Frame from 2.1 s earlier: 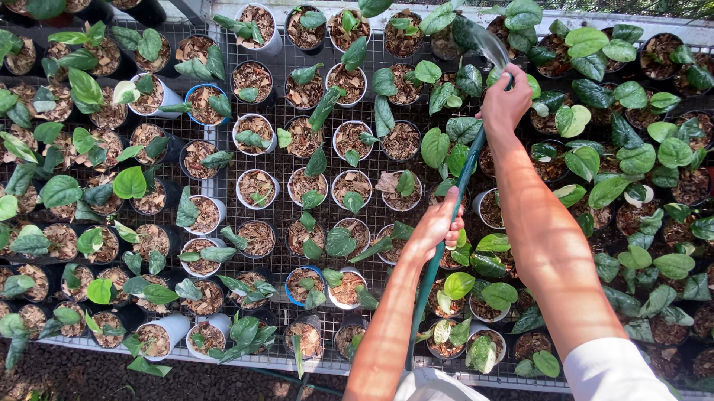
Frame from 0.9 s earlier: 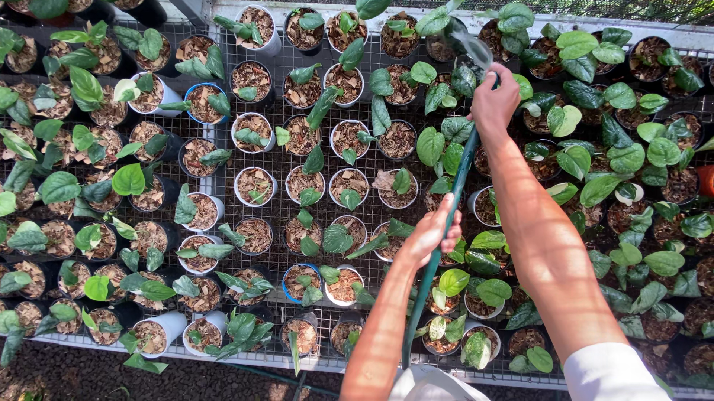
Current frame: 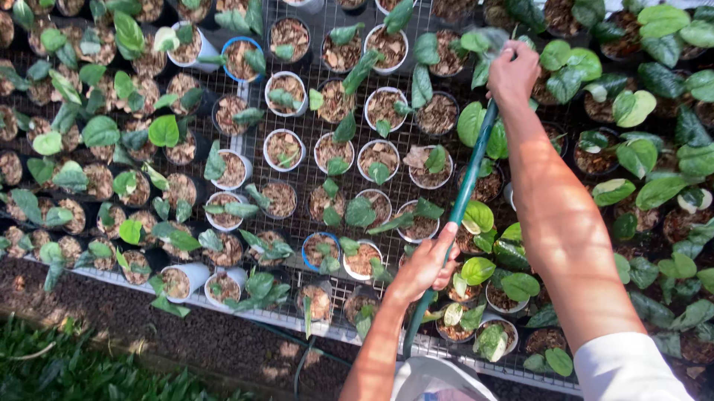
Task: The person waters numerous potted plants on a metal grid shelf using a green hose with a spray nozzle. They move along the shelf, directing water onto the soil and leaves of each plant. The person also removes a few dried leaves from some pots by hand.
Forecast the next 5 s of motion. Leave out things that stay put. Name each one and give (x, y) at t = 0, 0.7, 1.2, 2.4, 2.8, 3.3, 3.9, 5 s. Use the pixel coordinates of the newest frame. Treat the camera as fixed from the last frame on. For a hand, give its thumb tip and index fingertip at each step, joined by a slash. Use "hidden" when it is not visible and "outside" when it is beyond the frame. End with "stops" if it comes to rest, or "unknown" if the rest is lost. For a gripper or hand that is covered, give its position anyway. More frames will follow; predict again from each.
green garden hose: (462, 200) (449, 167) (453, 154) (445, 146) (448, 146) (444, 144) (446, 148) (411, 144)
left hand: (451, 226)/(449, 260) (439, 184)/(442, 218) (444, 175)/(447, 206) (439, 162)/(444, 194) (439, 160)/(444, 192) (437, 158)/(442, 190) (437, 166)/(442, 198) (399, 156)/(412, 186)
right hand: (508, 31)/(501, 30) outside outside outside outside outside outside outside

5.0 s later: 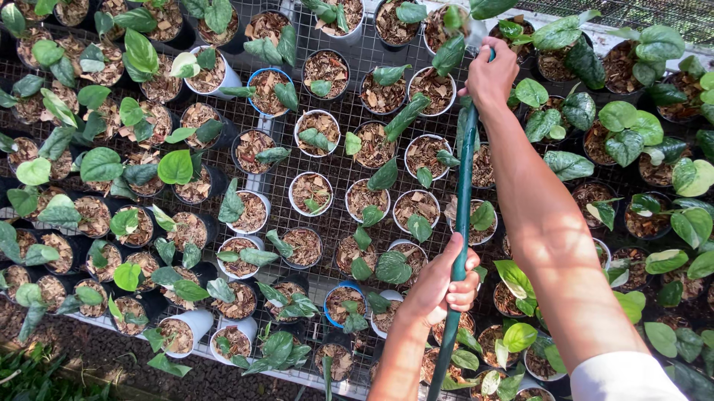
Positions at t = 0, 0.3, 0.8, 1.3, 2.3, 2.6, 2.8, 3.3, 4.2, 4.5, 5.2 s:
green garden hose: (462, 216) (464, 217) (465, 220) (464, 223) (466, 226) (467, 226) (470, 232) (470, 257) (479, 265) (473, 262) (461, 263)
left hand: (453, 234)/(467, 269) (456, 236)/(468, 270) (457, 239)/(469, 273) (457, 243)/(467, 275) (459, 247)/(471, 280) (458, 247)/(471, 281) (463, 254)/(475, 289) (463, 282)/(476, 317) (472, 292)/(486, 326) (466, 289)/(476, 324) (455, 286)/(465, 320)
right hand: (486, 32)/(481, 27) (484, 35)/(480, 30) (485, 38)/(479, 32) (485, 44)/(481, 37) (479, 48)/(474, 43) (479, 49)/(473, 42) (467, 60)/(460, 56) (457, 96)/(447, 95) (451, 108)/(443, 105) stops

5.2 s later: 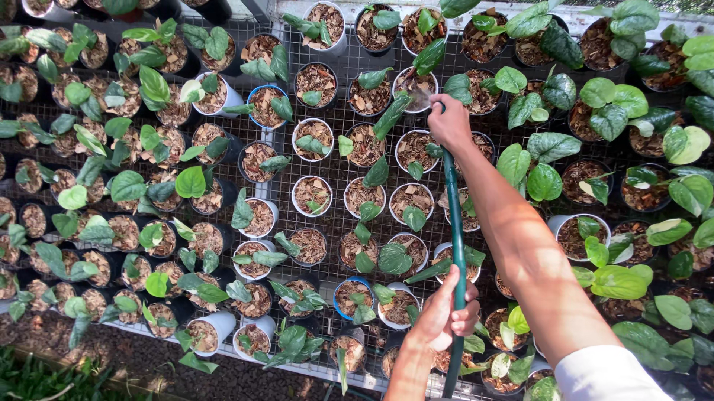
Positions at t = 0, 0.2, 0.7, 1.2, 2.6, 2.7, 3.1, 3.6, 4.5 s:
green garden hose: (457, 245) (449, 246) (463, 252) (490, 259) (491, 264) (491, 265) (490, 266) (487, 263) (513, 274)
left hand: (452, 267)/(465, 299) (443, 269)/(456, 299) (457, 276)/(470, 309) (478, 284)/(486, 317) (480, 288)/(488, 322) (480, 287)/(488, 321) (480, 289)/(488, 323) (477, 289)/(486, 322) (498, 320)/(504, 354)
right hand: (433, 98)/(426, 94) (436, 89)/(430, 82) (441, 102)/(433, 98) (498, 104)/(493, 96) (502, 116)/(497, 110) (504, 115)/(500, 108) (504, 118)/(500, 110) (501, 110)/(498, 101) (529, 118)/(521, 109)

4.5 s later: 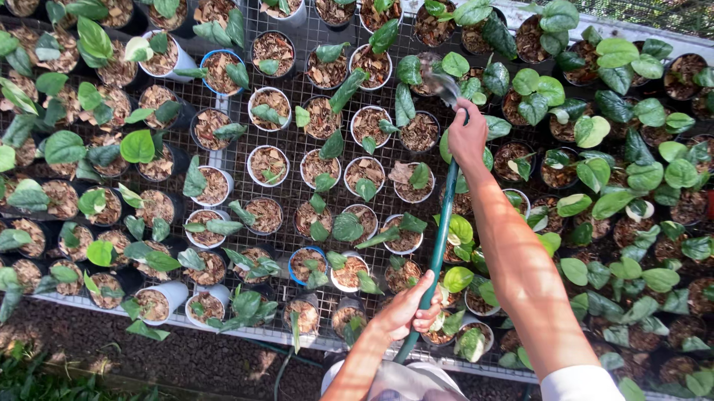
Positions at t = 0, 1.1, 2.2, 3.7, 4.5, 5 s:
green garden hose: (442, 234) (448, 271) (428, 295) (413, 277) (388, 270) (388, 270)
left hand: (429, 273)/(432, 301) (447, 231)/(465, 252) (434, 245)/(437, 261) (420, 227)/(436, 231) (389, 221)/(404, 226) (388, 220)/(397, 228)
right hand: (461, 99)/(456, 91) (441, 155)/(437, 147) (439, 183)/(440, 170) (422, 162)/(421, 151) (394, 155)/(393, 144) (396, 157)/(395, 146)

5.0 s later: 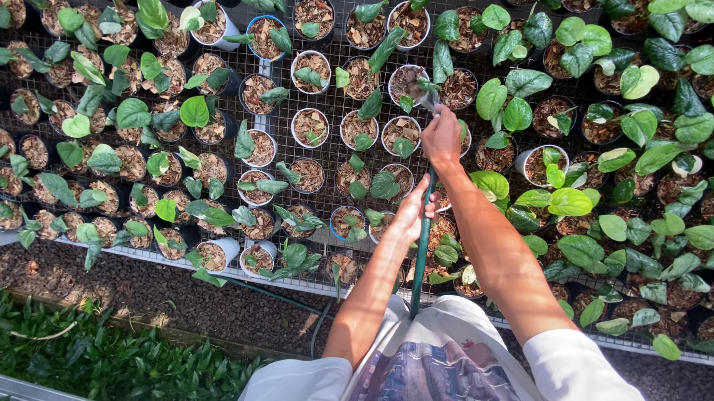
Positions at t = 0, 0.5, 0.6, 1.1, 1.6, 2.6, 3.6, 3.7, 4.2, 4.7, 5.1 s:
green garden hose: (427, 217) (426, 214) (426, 215) (423, 218) (430, 229) (436, 244) (429, 251) (428, 252) (437, 253) (456, 258) (456, 264)
left hand: (428, 169)/(437, 177) (428, 168)/(436, 177) (427, 169)/(437, 176) (424, 171)/(440, 176) (428, 181)/(434, 194) (433, 203)/(447, 208) (427, 209)/(444, 211) (426, 208)/(442, 211) (440, 211)/(452, 217) (466, 214)/(478, 222) (467, 220)/(480, 227)
right hand: (438, 106)/(436, 95) (435, 102)/(434, 92) (435, 102)/(434, 93) (429, 104)/(428, 94) (422, 122)/(417, 117) (421, 152)/(416, 143) (421, 156)/(416, 150) (421, 155)/(415, 149) (439, 158)/(435, 150) (471, 159)/(470, 150) (473, 168)/(469, 159)

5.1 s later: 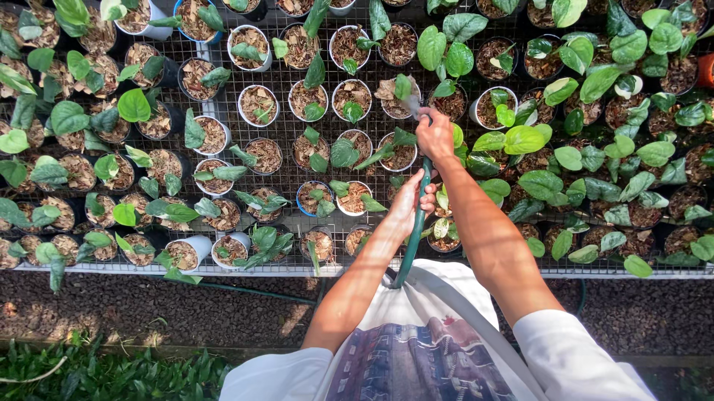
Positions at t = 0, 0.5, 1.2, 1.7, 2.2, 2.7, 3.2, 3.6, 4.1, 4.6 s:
green garden hose: (422, 207) (420, 209) (427, 216) (444, 220) (448, 205) (453, 251) (452, 252) (456, 248) (450, 246) (431, 245)
left hand: (424, 161)/(438, 167) (422, 166)/(436, 172) (427, 174)/(442, 180) (435, 203)/(447, 224) (454, 209)/(461, 218) (430, 200)/(440, 208) (441, 206)/(455, 218) (446, 202)/(466, 228) (440, 195)/(448, 195) (403, 177)/(418, 174)
right hand: (421, 107)/(417, 101) (418, 111)/(413, 105) (414, 126)/(408, 123) (413, 145)/(411, 143) (403, 152)/(397, 141) (406, 160)/(404, 153) (408, 160)/(400, 151) (411, 151)/(405, 146) (404, 149)/(400, 148) (377, 153)/(366, 149)

